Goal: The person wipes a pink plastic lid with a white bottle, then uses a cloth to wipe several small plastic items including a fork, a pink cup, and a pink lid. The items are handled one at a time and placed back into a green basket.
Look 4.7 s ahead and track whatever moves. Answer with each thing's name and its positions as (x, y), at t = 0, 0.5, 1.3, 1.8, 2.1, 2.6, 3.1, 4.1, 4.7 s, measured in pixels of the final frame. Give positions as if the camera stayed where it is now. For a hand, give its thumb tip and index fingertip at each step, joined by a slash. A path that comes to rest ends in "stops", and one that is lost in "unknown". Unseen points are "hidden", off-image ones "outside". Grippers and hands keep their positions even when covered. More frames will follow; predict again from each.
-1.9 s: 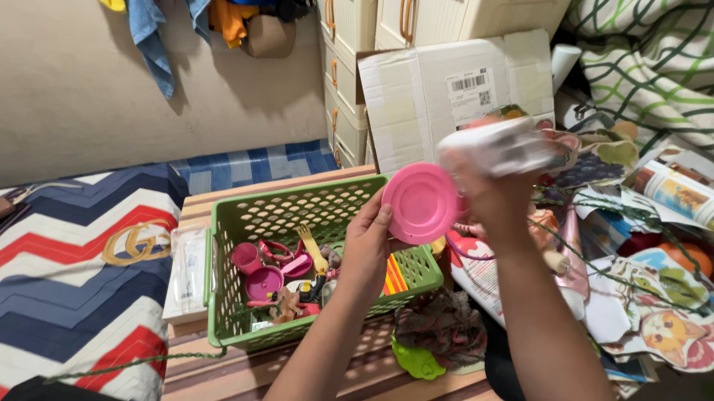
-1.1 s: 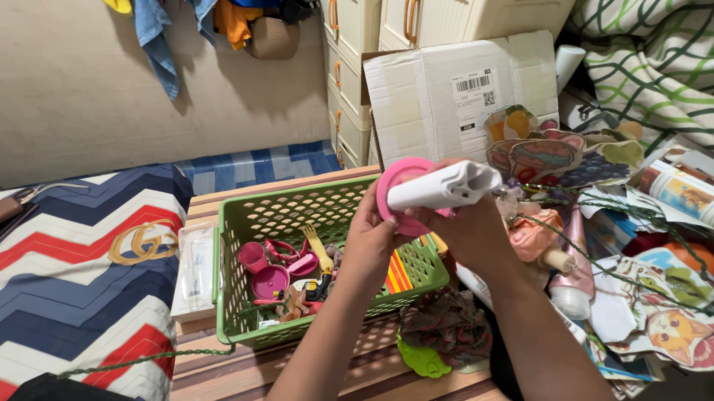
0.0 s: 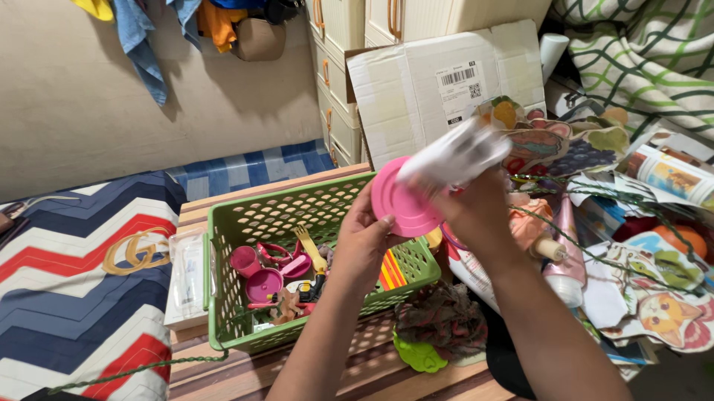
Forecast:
round pink plastic lid: (407, 197) (414, 198) (392, 182) (404, 191) (402, 188) (402, 189) (412, 197) (408, 209) (409, 205)
white bottle-shaped cleaning brush: (454, 157) (449, 177) (483, 193) (467, 195) (459, 198) (432, 203) (455, 180) (444, 189) (431, 197)
left hand: (394, 215)/(390, 178) (399, 215)/(392, 179) (368, 204)/(364, 171) (381, 225)/(372, 168) (382, 226)/(366, 166) (381, 226)/(372, 171) (385, 226)/(379, 179) (386, 208)/(394, 183) (398, 215)/(394, 182)
right hand: (414, 188)/(425, 169) (416, 202)/(450, 175) (439, 211)/(463, 182) (419, 229)/(427, 199) (424, 233)/(434, 203) (405, 228)/(419, 193) (408, 203)/(423, 178) (410, 206)/(418, 179) (406, 200)/(424, 169)

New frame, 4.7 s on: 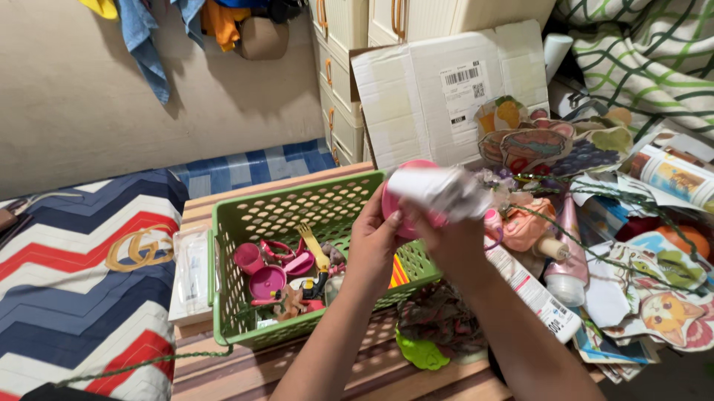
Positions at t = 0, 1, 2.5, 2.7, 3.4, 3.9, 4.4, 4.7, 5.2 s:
round pink plastic lid: (415, 200) (427, 193) (465, 210) (445, 201) (428, 190) (434, 198) (455, 207) (455, 215) (434, 189)
white bottle-shaped cleaning brush: (437, 192) (474, 165) (494, 173) (536, 142) (536, 182) (535, 215) (540, 176) (483, 206) (506, 229)
left hand: (404, 210)/(400, 178) (412, 204)/(414, 176) (445, 219)/(445, 183) (429, 214)/(426, 182) (393, 185)/(399, 160) (405, 199)/(416, 179) (430, 233)/(436, 182) (430, 229)/(432, 185) (412, 207)/(408, 169)
right hand: (413, 195)/(431, 164) (435, 188)/(467, 155) (459, 189)/(484, 153) (491, 167)/(514, 146) (506, 202)/(521, 169) (488, 220)/(504, 194) (492, 193)/(506, 168) (451, 217)/(465, 188) (465, 237)/(490, 213)

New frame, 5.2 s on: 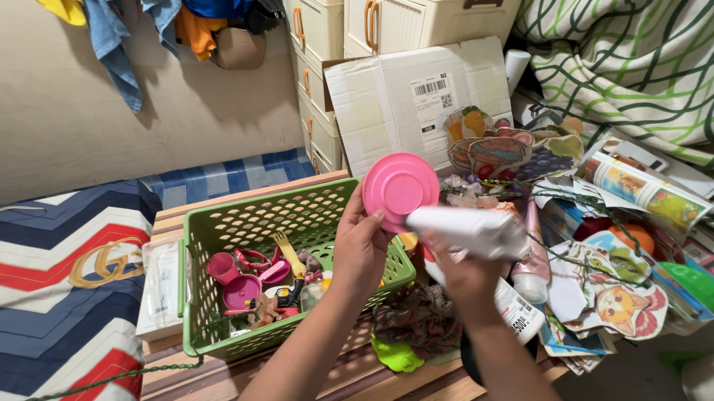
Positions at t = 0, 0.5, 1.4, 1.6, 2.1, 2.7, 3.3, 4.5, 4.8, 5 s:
round pink plastic lid: (400, 193) (398, 195) (392, 198) (370, 184) (379, 199) (364, 190) (361, 192) (351, 187) (352, 185) (375, 195)
white bottle-shaped cleaning brush: (467, 229) (464, 217) (469, 181) (450, 224) (473, 190) (435, 220) (451, 216) (437, 217) (430, 227) (491, 188)
left hand: (380, 210)/(377, 174) (384, 218)/(378, 178) (373, 220)/(368, 179) (349, 208)/(340, 171) (356, 209)/(350, 180) (348, 205)/(343, 179) (346, 207)/(338, 182) (336, 201)/(330, 178) (339, 201)/(331, 179) (350, 204)/(344, 181)
right hand: (430, 238)/(452, 214) (430, 202)/(456, 181) (430, 181)/(452, 160) (409, 227)/(424, 207) (457, 209)/(466, 176) (411, 229)/(418, 203) (409, 222)/(420, 194) (414, 219)/(437, 190) (409, 234)/(445, 195) (458, 208)/(462, 185)

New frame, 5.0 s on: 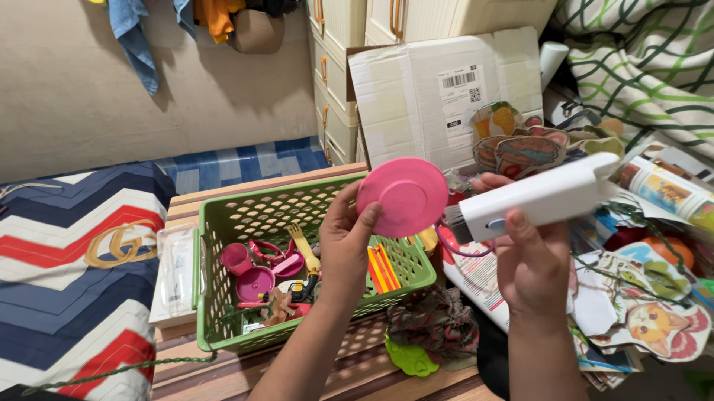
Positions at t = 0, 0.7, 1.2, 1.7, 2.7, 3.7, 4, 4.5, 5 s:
round pink plastic lid: (403, 197) (400, 193) (390, 191) (395, 193) (409, 197) (423, 217) (420, 221) (417, 213) (416, 208)
white bottle-shaped cleaning brush: (533, 198) (515, 212) (469, 238) (521, 216) (506, 180) (470, 201) (463, 197) (441, 216) (437, 215)
left hand: (376, 206)/(370, 181) (373, 204)/(371, 180) (365, 205)/(363, 182) (369, 204)/(363, 180) (381, 194)/(381, 166) (408, 222)/(413, 186) (408, 225)/(414, 190) (401, 219)/(408, 185) (394, 222)/(400, 189)
right hand: (496, 218)/(499, 192) (466, 214)/(489, 185) (431, 223)/(447, 195) (472, 202)/(499, 187) (460, 209)/(464, 180) (455, 188)/(460, 163) (447, 189)/(459, 164) (430, 200)/(457, 167) (415, 218)/(425, 186)

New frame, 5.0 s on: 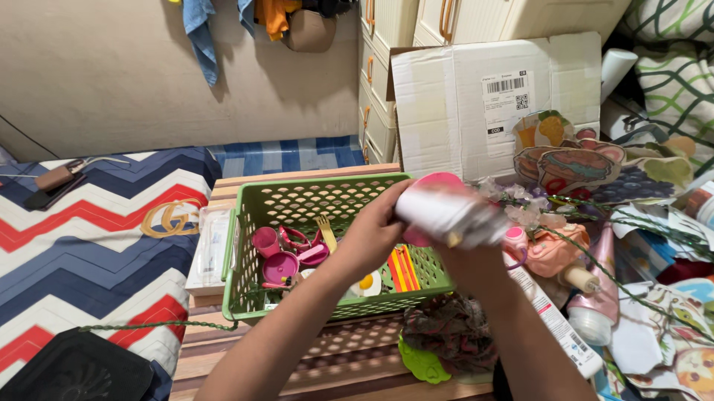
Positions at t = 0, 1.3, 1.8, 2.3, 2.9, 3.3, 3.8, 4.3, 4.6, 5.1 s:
round pink plastic lid: (433, 207) (422, 216) (427, 216) (430, 224) (421, 220) (418, 196) (448, 228) (445, 217) (438, 213) (426, 203)
white bottle-shaped cleaning brush: (450, 216) (472, 234) (511, 217) (500, 233) (512, 240) (548, 201) (485, 246) (538, 216) (526, 220) (485, 236)
left hand: (409, 219)/(418, 185) (419, 221)/(426, 190) (414, 220)/(420, 187) (419, 226)/(425, 194) (412, 228)/(415, 194) (393, 204)/(395, 176) (428, 243)/(438, 207) (426, 241)/(436, 194) (418, 237)/(427, 188) (410, 226)/(417, 183)
right hand: (426, 216)/(440, 184) (447, 239)/(467, 211) (473, 207)/(502, 178) (458, 223)/(504, 207) (450, 220)/(482, 208) (504, 205)/(510, 184) (451, 249)/(478, 222) (474, 231)/(485, 207) (465, 231)/(487, 201) (467, 231)/(478, 206)

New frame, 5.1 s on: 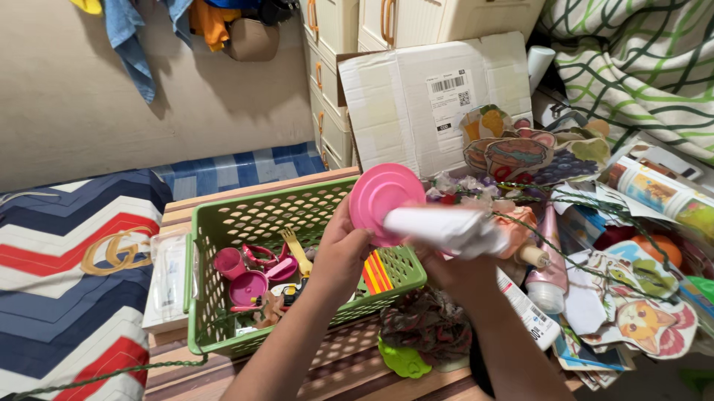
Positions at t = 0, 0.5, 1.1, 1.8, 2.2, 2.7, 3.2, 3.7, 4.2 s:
round pink plastic lid: (387, 204) (366, 191) (369, 202) (375, 204) (379, 197) (388, 212) (382, 200) (381, 208) (358, 197)
white bottle-shaped cleaning brush: (444, 228) (480, 178) (437, 195) (473, 169) (451, 194) (425, 207) (426, 208) (446, 184) (451, 191)
left hand: (375, 228)/(377, 186) (334, 198)/(343, 176) (355, 218)/(349, 201) (350, 203)/(358, 182) (365, 211)/(361, 181) (372, 227)/(377, 185) (366, 220)/(363, 178) (366, 224)/(365, 183) (339, 208)/(332, 176)
right hand: (428, 226)/(435, 202) (444, 187)/(451, 168) (398, 204)/(413, 183) (444, 171)/(447, 162) (416, 202)/(427, 178) (405, 214)/(420, 182) (405, 202)/(420, 179) (406, 202)/(424, 180) (419, 204)/(425, 190)

